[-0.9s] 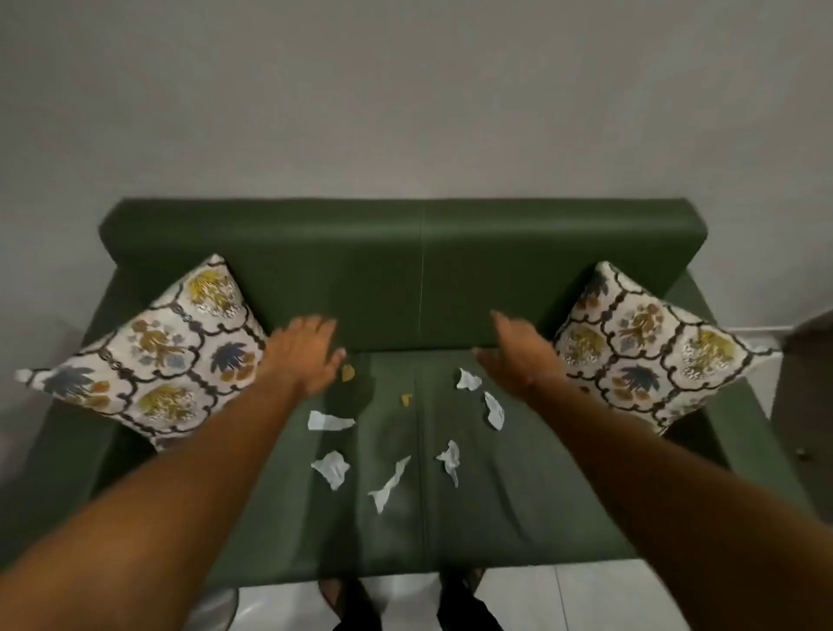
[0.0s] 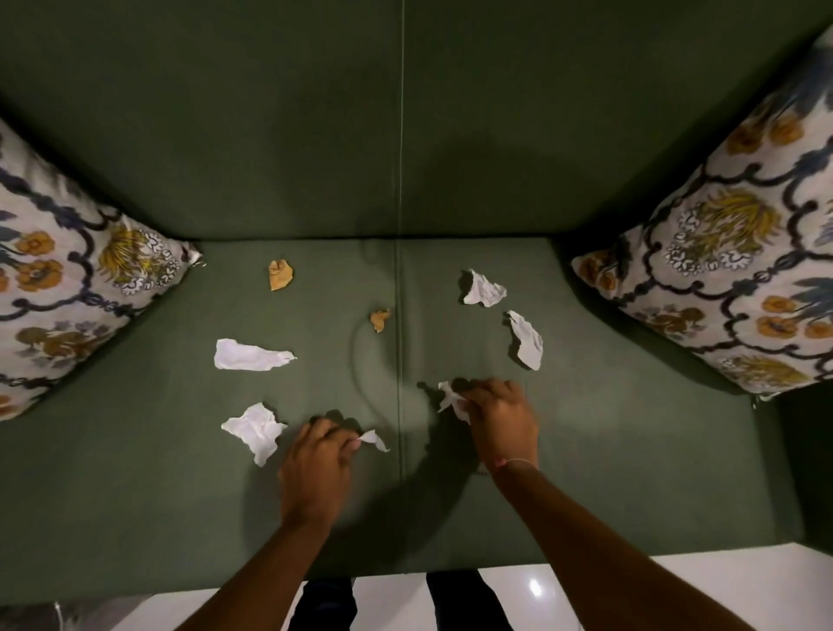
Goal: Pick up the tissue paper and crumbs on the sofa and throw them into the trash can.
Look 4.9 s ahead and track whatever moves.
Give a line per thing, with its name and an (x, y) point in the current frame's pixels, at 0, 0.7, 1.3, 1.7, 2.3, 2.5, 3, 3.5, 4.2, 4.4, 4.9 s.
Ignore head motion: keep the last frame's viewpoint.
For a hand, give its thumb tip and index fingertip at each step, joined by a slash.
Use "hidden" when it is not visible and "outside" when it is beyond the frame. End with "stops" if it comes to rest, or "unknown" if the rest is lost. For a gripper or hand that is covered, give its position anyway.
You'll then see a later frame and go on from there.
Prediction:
twisted white tissue: (368, 440) (282, 411) outside outside outside hidden hidden hidden hidden hidden hidden
crumpled white tissue: (256, 431) (272, 428) outside outside outside hidden hidden hidden hidden hidden hidden
crumpled white tissue: (454, 401) (486, 356) (111, 575) outside outside hidden hidden hidden hidden hidden hidden
curved white tissue: (526, 341) (500, 373) (104, 591) outside outside hidden hidden hidden hidden hidden hidden
flat white tissue strip: (251, 355) (251, 355) (251, 355) (251, 355) (251, 355) (251, 355) (251, 355) (276, 362) (317, 286) (318, 313) (84, 514)
small crumpled white tissue: (483, 290) (483, 290) (483, 290) (483, 290) (483, 290) (483, 290) (483, 290) (483, 290) (353, 390) (309, 423) (187, 518)
large yellow crumb: (280, 273) (280, 273) (280, 273) (280, 273) (280, 273) (280, 273) (280, 273) (280, 273) (186, 397) (155, 438) (66, 556)
small yellow crumb: (379, 319) (379, 319) (379, 319) (379, 319) (379, 319) (379, 319) (379, 319) (381, 331) (459, 309) (437, 338) (176, 499)
left hand: (354, 441)/(352, 445) (272, 430)/(270, 420) outside outside outside outside (195, 420)/(211, 392) (247, 367)/(256, 355) (292, 292)/(295, 285) (293, 322)/(298, 314) (65, 543)/(69, 549)
right hand: (465, 408)/(461, 392) (499, 359)/(502, 357) (121, 579)/(117, 576) outside outside outside/(17, 617) (348, 392)/(335, 377) (386, 328)/(380, 319) (463, 313)/(461, 302) (442, 341)/(435, 334) (177, 511)/(180, 485)

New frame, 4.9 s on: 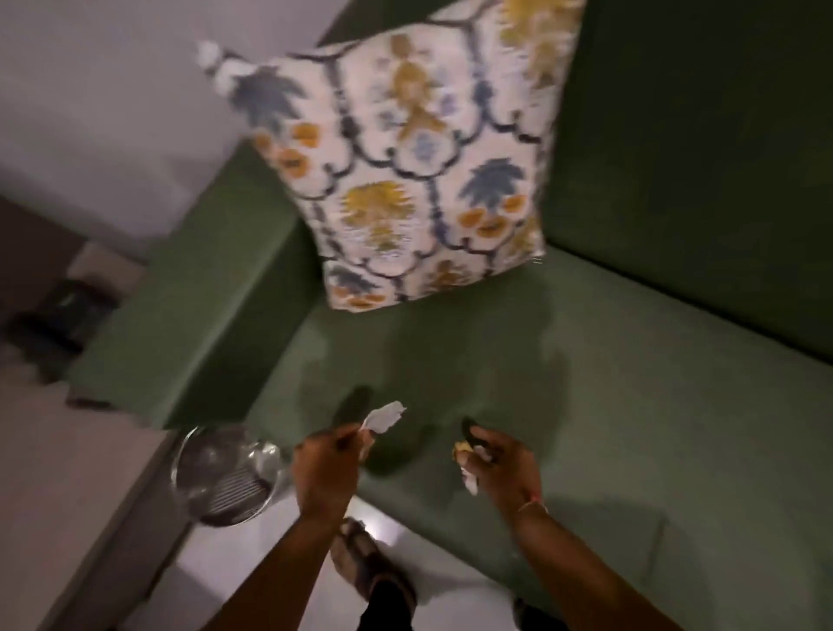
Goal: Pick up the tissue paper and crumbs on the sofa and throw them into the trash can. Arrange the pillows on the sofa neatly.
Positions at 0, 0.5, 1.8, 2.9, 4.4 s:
flat white tissue strip: (383, 418) (197, 472) hidden hidden hidden
small crumpled white tissue: (471, 474) (216, 497) hidden hidden hidden
floral patterned pillow: (410, 163) (410, 163) (424, 171) (591, 193) outside
left hand: (368, 434)/(366, 440) (196, 491)/(200, 501) (346, 269)/(325, 241) (518, 266)/(496, 282) outside
right hand: (460, 462)/(465, 440) (219, 475)/(231, 484) (519, 221)/(539, 179) (676, 296)/(723, 273) outside

